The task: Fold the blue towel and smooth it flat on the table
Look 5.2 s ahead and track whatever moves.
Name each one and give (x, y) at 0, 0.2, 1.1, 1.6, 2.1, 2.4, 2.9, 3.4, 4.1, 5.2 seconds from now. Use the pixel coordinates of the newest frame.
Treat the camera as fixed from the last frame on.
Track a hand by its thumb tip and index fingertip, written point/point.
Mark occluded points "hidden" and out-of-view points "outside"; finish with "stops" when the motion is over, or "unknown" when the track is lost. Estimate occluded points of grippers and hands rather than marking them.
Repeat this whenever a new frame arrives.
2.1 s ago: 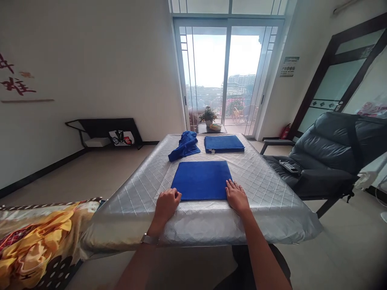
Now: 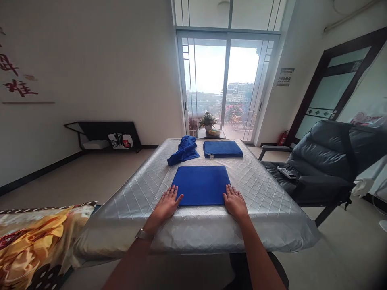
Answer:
left hand: (182, 197)/(179, 188) (180, 196)/(176, 187) (178, 195)/(176, 188) (204, 194)/(202, 186) (218, 187)/(213, 180) (191, 185)/(185, 178) (186, 186)/(181, 179) (185, 186)/(180, 179) (227, 179)/(224, 174) (189, 172)/(182, 168)
right hand: (224, 194)/(227, 186) (224, 194)/(227, 186) (222, 185)/(225, 178) stops

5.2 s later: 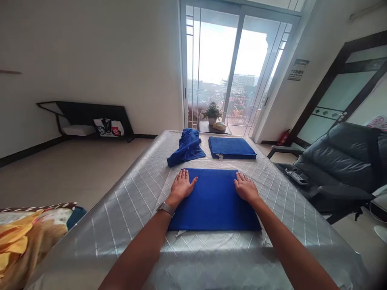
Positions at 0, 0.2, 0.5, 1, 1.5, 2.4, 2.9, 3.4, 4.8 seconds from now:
left hand: (196, 177)/(185, 171) (196, 178)/(186, 171) (196, 178)/(186, 171) (228, 187)/(223, 177) (225, 177)/(217, 171) (198, 175)/(189, 169) (199, 175)/(189, 168) (198, 175)/(189, 169) (197, 198)/(187, 186)
right hand: (235, 181)/(237, 173) (231, 177)/(233, 170) (232, 177)/(235, 171) (233, 177)/(235, 171) (233, 177)/(235, 171) (233, 177)/(235, 171) (234, 190)/(237, 181) (236, 191)/(239, 183) (240, 194)/(240, 183)

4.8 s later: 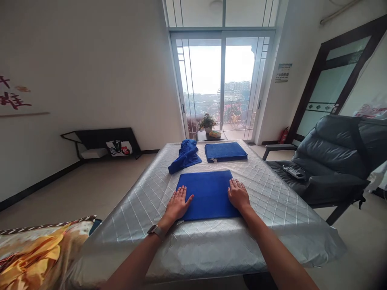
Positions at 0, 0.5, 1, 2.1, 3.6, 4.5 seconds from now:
left hand: (193, 196)/(185, 188) (197, 194)/(191, 185) (228, 201)/(223, 192) (192, 210)/(183, 197) (192, 215)/(186, 203) (182, 215)/(183, 220)
right hand: (229, 189)/(230, 181) (230, 199)/(233, 190) (231, 200)/(232, 190) (231, 205)/(233, 195) (232, 205)/(233, 194) (230, 198)/(230, 190)

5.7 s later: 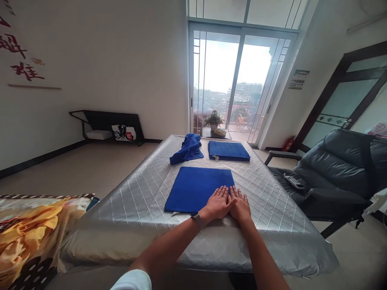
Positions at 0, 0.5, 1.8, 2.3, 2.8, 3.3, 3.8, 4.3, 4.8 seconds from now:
left hand: (234, 201)/(230, 189) (195, 193)/(191, 183) (187, 196)/(181, 185) (230, 192)/(225, 183) (207, 184)/(200, 177) (186, 169)/(181, 164) (191, 175)/(187, 169) (191, 175)/(186, 169) (195, 174)/(187, 169)
right hand: (229, 198)/(230, 188) (229, 196)/(231, 187) (227, 188)/(230, 181) (228, 189)/(230, 181) (227, 188)/(231, 181) (227, 188)/(231, 181) (226, 179)/(229, 174) (224, 176)/(228, 171) (224, 175)/(228, 170)

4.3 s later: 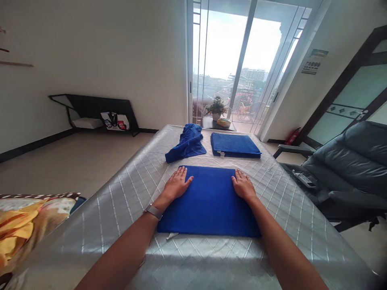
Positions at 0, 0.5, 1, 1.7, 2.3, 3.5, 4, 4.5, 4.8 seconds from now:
left hand: (193, 177)/(187, 168) (198, 174)/(189, 167) (243, 178)/(237, 172) (196, 172)/(188, 165) (197, 172)/(187, 165) (196, 173)/(187, 166) (244, 189)/(240, 180) (200, 192)/(192, 180) (195, 193)/(186, 180)
right hand: (234, 177)/(237, 170) (234, 177)/(238, 170) (236, 181)/(237, 171) (235, 177)/(238, 170) (234, 177)/(238, 170) (235, 187)/(239, 179) (238, 190)/(239, 179) stops

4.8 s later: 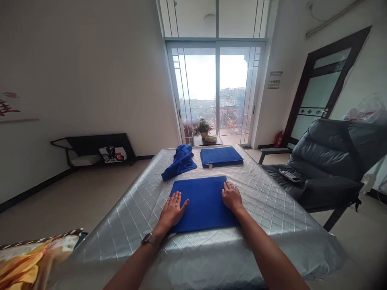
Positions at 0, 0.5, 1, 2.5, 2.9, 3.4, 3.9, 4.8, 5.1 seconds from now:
left hand: (187, 202)/(180, 194) (187, 201)/(180, 193) (233, 203)/(229, 193) (228, 222)/(224, 207) (209, 224)/(206, 209) (184, 229)/(180, 212) (181, 226)/(177, 212) (232, 204)/(228, 194) (215, 202)/(208, 193)
right hand: (223, 190)/(224, 183) (224, 202)/(227, 193) (227, 205)/(226, 193) (228, 212)/(229, 200) (228, 210)/(229, 199) (228, 211)/(230, 199) (226, 202)/(227, 192) stops

